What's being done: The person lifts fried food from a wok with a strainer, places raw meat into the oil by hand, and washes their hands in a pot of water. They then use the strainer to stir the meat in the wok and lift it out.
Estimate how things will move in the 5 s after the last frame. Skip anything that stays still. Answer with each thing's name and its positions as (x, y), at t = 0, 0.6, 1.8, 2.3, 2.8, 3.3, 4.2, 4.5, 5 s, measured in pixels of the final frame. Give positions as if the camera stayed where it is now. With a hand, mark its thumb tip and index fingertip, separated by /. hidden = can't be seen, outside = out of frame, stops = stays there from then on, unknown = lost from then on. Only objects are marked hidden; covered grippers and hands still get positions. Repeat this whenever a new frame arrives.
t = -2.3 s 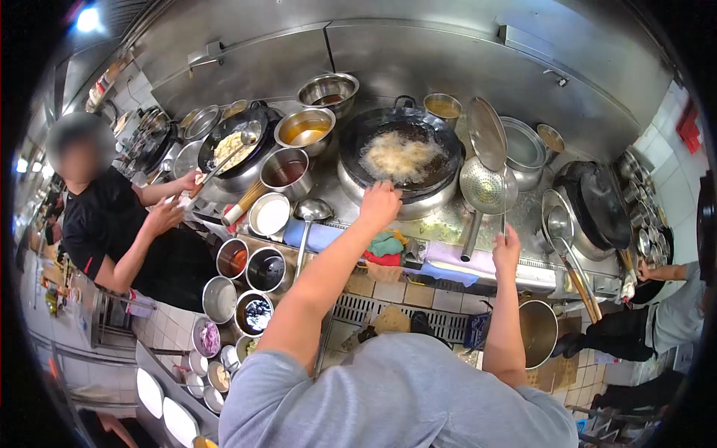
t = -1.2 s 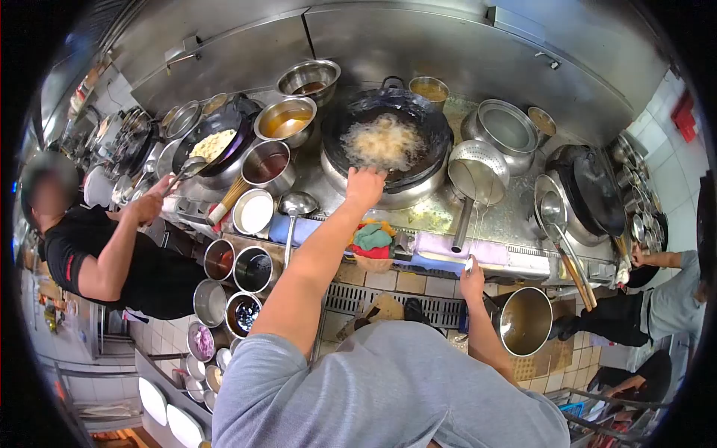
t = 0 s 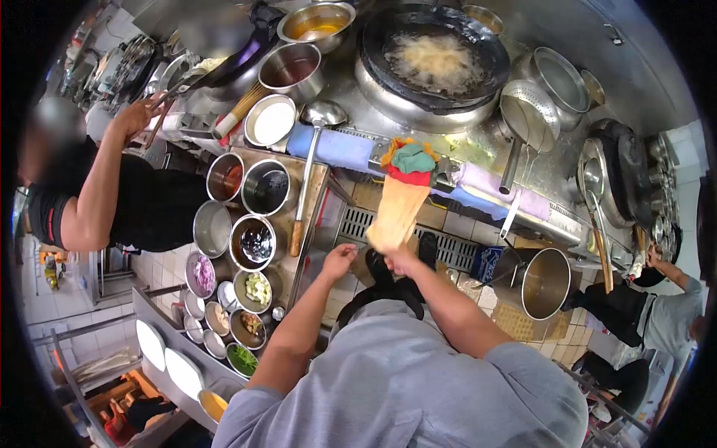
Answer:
fine mesh strainer with long metal handle: (529, 121) (529, 121) (529, 121) (529, 121) (529, 121) (529, 121) (531, 121) (539, 115) (510, 38)
orange hand towel: (397, 213) (395, 227) (408, 201) (413, 220) (411, 207) (405, 210) (405, 192) stops
left hand: (356, 249)/(355, 244) (390, 251)/(391, 249) (407, 191)/(414, 192) (413, 204)/(431, 207) (408, 184)/(415, 177) (404, 240)/(401, 227) (332, 275)/(329, 275) (394, 182)/(390, 181) (445, 94)/(440, 91)
right hand: (386, 246)/(385, 249) (411, 247)/(413, 248) (408, 203)/(402, 198) (428, 195)/(433, 187) (387, 207)/(389, 191) (382, 219)/(384, 214) (519, 209)/(516, 210) (561, 186)/(568, 174) (553, 119)/(551, 110)

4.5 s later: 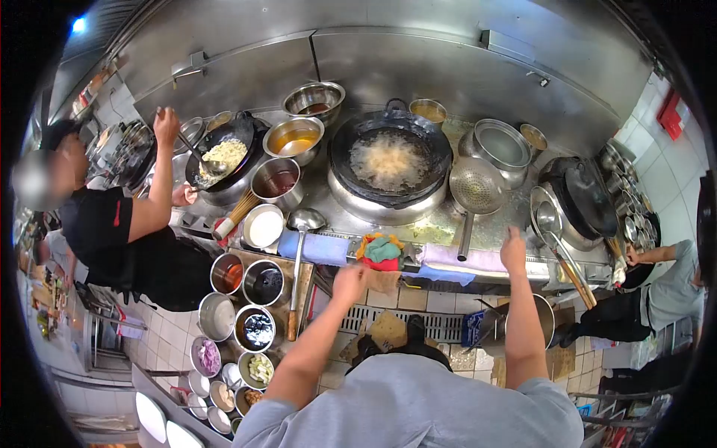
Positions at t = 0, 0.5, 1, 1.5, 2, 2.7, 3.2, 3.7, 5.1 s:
fine mesh strainer with long metal handle: (481, 185) (445, 126) (397, 155) (406, 147) (428, 123) (461, 125) (454, 127) (483, 190) (480, 194)
left hand: (367, 270)/(364, 269) (396, 192)/(392, 191) (364, 321)/(361, 313) (331, 383)/(331, 382) (331, 354)/(332, 355) (332, 352)/(335, 354) (356, 384)/(355, 380) (352, 350)/(351, 353) (406, 334)/(407, 332)
right hand: (507, 237)/(511, 225) (485, 186)/(484, 179) (432, 198)/(432, 197) (434, 202)/(435, 197) (454, 180)/(453, 167) (489, 183)/(486, 176) (475, 151)/(476, 146) (497, 268)/(503, 253) (464, 403)/(463, 402)

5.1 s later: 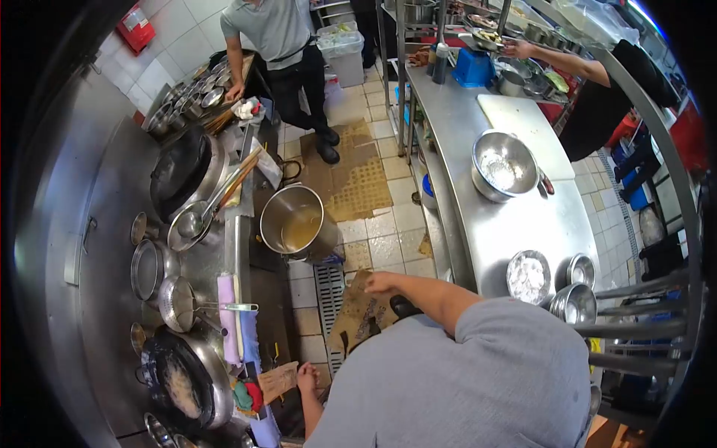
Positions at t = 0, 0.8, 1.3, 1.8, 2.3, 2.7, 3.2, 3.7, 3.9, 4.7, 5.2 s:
orange hand towel: (278, 381) (278, 381) (278, 381) (280, 376) (299, 387) (292, 387) (292, 388) (296, 387) (296, 385) (277, 382) (277, 382)
left hand: (309, 362)/(309, 359) (334, 371)/(331, 373) (309, 384)/(313, 387) (293, 381)/(291, 383) (333, 393)/(342, 396) (334, 386)/(340, 389) (334, 384)/(341, 384) (329, 391)/(344, 393) (330, 390)/(343, 391) (342, 388)/(350, 393) (342, 385)/(355, 386)
right hand: (365, 290)/(368, 287) (408, 272)/(411, 269) (368, 299)/(372, 299) (322, 309)/(326, 307) (293, 290)/(296, 290) (306, 294)/(309, 295) (301, 285)/(302, 286) (315, 284)/(316, 286) (311, 288)/(313, 289) (311, 287)/(315, 288) (308, 292)/(313, 294)

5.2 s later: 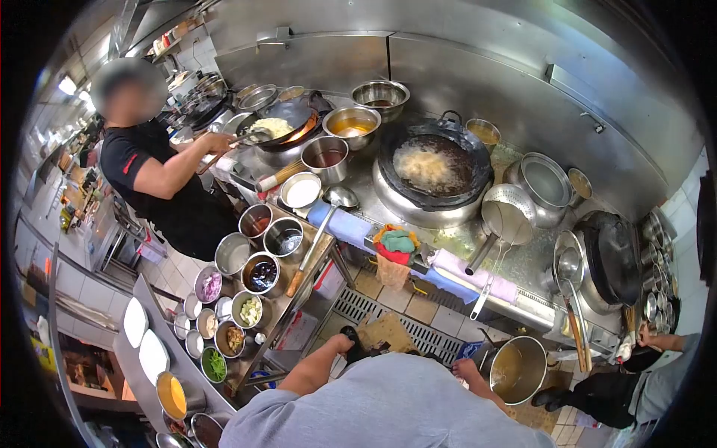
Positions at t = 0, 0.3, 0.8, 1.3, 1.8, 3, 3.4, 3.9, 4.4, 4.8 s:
fine mesh strainer with long metal handle: (507, 221) (507, 221) (507, 221) (507, 221) (507, 221) (452, 152) (422, 158) (450, 161) (412, 154) (507, 110)
left hand: (355, 340)/(346, 347) (350, 338)/(344, 343) (347, 341)/(341, 344) (353, 341)/(349, 344) (359, 335)/(358, 337) (338, 317)/(336, 317) (315, 318)/(315, 314) (310, 329)/(315, 325) (324, 311)/(325, 315) (333, 305)/(333, 308)
right hand: (453, 361)/(448, 363) (454, 358)/(451, 360) (451, 367)/(453, 367) (453, 314)/(448, 325) (460, 352)/(460, 336) (514, 226)/(516, 213) (469, 210)/(470, 201) (490, 211)/(486, 208) (456, 209)/(454, 208) (517, 170)/(519, 167)

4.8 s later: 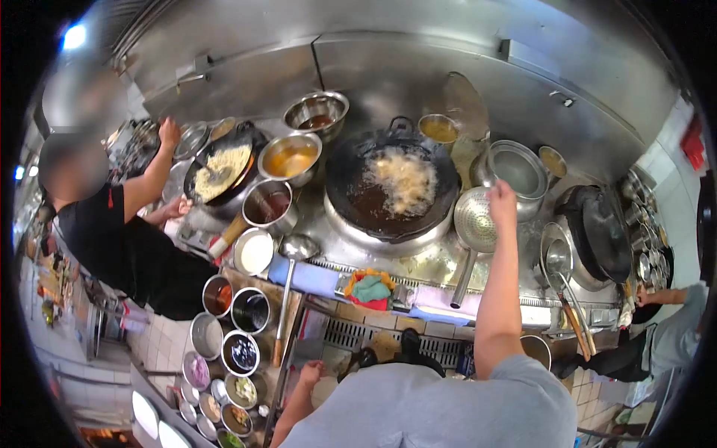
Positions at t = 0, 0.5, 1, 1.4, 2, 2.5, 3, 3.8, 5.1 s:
fine mesh strainer with long metal handle: (467, 108) (456, 127) (441, 160) (396, 183) (411, 177) (417, 159) (486, 220) (483, 231) (483, 231)
left hand: (322, 360)/(323, 361) (325, 375)/(328, 373) (319, 362)/(321, 361) (313, 386)/(317, 386) (317, 370)/(320, 370) (317, 372)/(320, 372) (320, 363)/(321, 363) (395, 254)/(396, 249) (321, 407)/(323, 409)
right hand: (492, 187)/(494, 180) (493, 213)/(493, 205) (466, 239)/(467, 232) (425, 253)/(429, 247) (443, 253)/(446, 241) (450, 239)/(452, 229) (479, 308)/(490, 296) (437, 426)/(435, 426) (425, 428)/(421, 430)

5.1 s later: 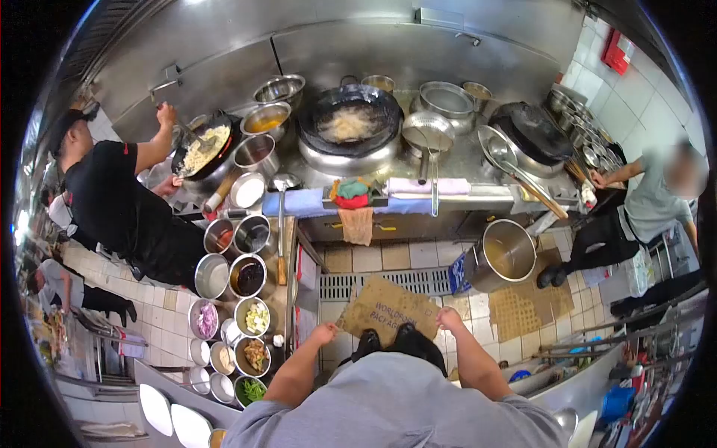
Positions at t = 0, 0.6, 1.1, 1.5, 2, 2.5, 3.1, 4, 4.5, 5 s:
left hand: (334, 327)/(337, 331) (331, 365)/(330, 366) (341, 343)/(343, 349) (351, 364)/(353, 362) (325, 351)/(325, 355) (343, 352)/(340, 356) (343, 344)/(344, 347) (339, 344)/(339, 349) (332, 359)/(332, 364) (336, 354)/(335, 359)
right hand: (440, 311)/(437, 315) (456, 348)/(452, 348) (445, 341)/(444, 341) (441, 341)/(440, 343) (438, 278)/(427, 277) outside (393, 308)/(389, 303) (434, 348)/(433, 351) (448, 347)/(446, 350) (441, 345)/(435, 348)

